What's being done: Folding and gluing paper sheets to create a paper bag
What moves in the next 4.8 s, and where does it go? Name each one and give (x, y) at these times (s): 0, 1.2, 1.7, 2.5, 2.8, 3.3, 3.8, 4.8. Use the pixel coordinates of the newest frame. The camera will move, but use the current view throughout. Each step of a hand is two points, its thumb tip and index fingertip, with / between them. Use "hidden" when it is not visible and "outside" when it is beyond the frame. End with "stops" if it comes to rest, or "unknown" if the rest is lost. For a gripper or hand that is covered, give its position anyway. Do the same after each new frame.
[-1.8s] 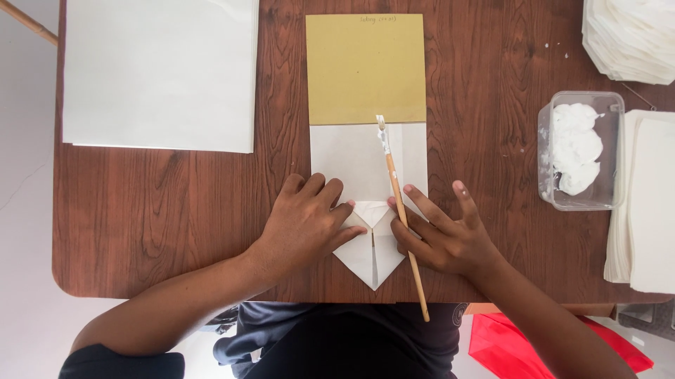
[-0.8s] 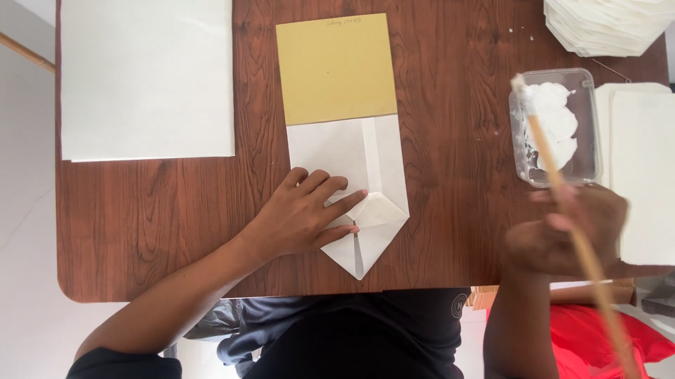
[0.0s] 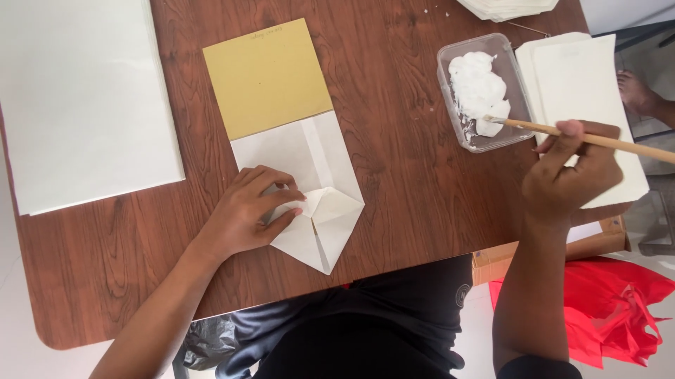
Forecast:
wooden glue brush: (591, 138) (369, 314) (388, 309) (387, 319) (376, 311) (375, 302) (369, 310) (388, 299)
left hand: (298, 207)/(301, 199) (313, 242)/(321, 228) (314, 243)/(322, 229) (314, 244)/(322, 229) (311, 241)/(322, 230) (306, 233)/(323, 230) stops
right hand: (581, 122)/(562, 126) (398, 344)/(396, 318) (423, 329)/(414, 306) (435, 351)/(421, 326) (416, 338)/(400, 314) (396, 314)/(385, 293) (395, 328)/(388, 309) (417, 309)/(408, 306)

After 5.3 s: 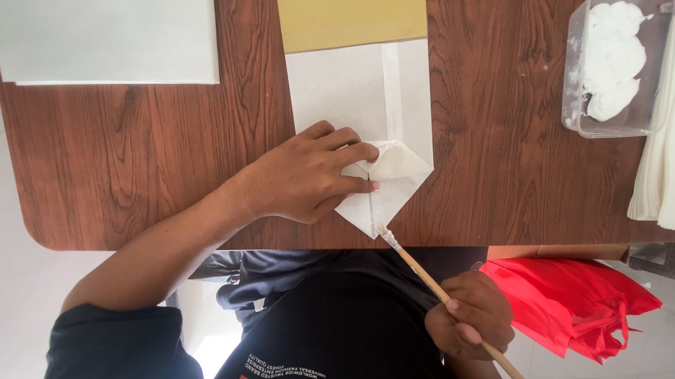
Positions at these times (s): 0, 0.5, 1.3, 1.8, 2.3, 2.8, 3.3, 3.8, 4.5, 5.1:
wooden glue brush: (451, 305) (449, 313) (467, 297) (662, 216) outside outside (669, 28) stops
white folded paper bag: (362, 126) (361, 128) (360, 129) (356, 133) (352, 139) (357, 134) (360, 137) stops
left hand: (354, 191)/(373, 187) (355, 190)/(374, 187) (354, 202)/(371, 187) (350, 203)/(368, 190) (344, 198)/(370, 187) (345, 184)/(351, 175) (351, 237)/(357, 189) (364, 233)/(360, 201) (364, 237)/(359, 203) (352, 224)/(349, 217)
right hand: (474, 333)/(457, 306) (473, 351)/(449, 314) (491, 327)/(471, 300) outside outside outside (563, 169)/(539, 172) (399, 229)/(399, 222) (385, 245)/(388, 242) (387, 234)/(379, 235)

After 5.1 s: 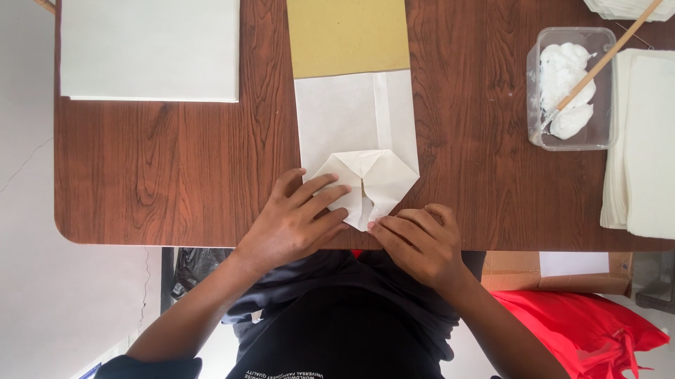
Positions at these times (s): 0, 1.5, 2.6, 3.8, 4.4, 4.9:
left hand: (346, 222)/(343, 215) (349, 223)/(347, 223) (338, 212)/(330, 210) (333, 199)/(324, 199) (337, 193)/(335, 190) (340, 189)/(341, 185)
right hand: (375, 227)/(368, 228) (377, 212)/(376, 213) (376, 206)/(379, 210) (369, 187)/(376, 191) (368, 183)/(375, 185) (371, 173)/(374, 179)

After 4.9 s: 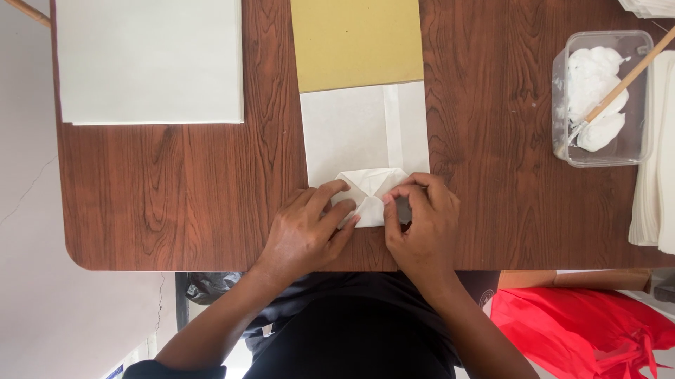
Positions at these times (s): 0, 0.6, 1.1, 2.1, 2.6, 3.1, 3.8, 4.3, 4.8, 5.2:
left hand: (354, 215)/(354, 211) (358, 213)/(360, 198) (358, 201)/(362, 195) (357, 212)/(362, 207) (354, 219)/(364, 206) (358, 219)/(366, 196) (365, 228)/(370, 216) (369, 241)/(361, 225) (366, 226)/(348, 211) (352, 216)/(306, 165)
right hand: (386, 197)/(388, 203) (377, 198)/(382, 202) (377, 196)/(382, 201) (403, 213)/(387, 209) (413, 237)/(391, 221) (407, 226)/(393, 211) (394, 213)/(387, 217) (384, 238)/(383, 229) (403, 215)/(436, 193) (393, 225)/(435, 192)

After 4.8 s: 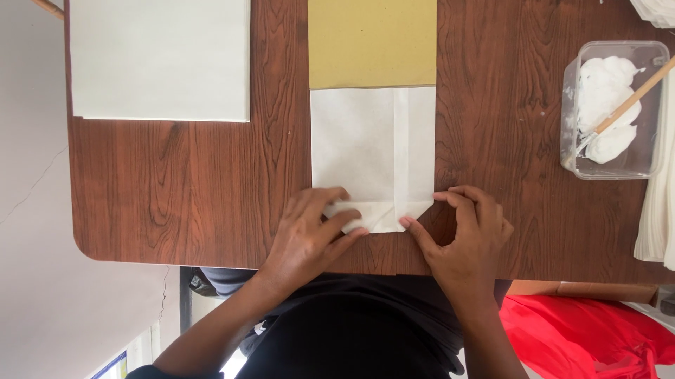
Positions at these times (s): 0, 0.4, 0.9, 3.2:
white folded paper bag: (373, 158) (369, 162) (372, 166) (465, 237)
yellow cardboard template: (372, 40) (372, 40) (372, 40) outside
left hand: (366, 229)/(349, 213) (353, 219)/(308, 166) (344, 190)/(297, 139) outside
right hand: (404, 220)/(438, 198) (393, 228)/(437, 198) (393, 230)/(430, 196) (445, 288)/(438, 286)

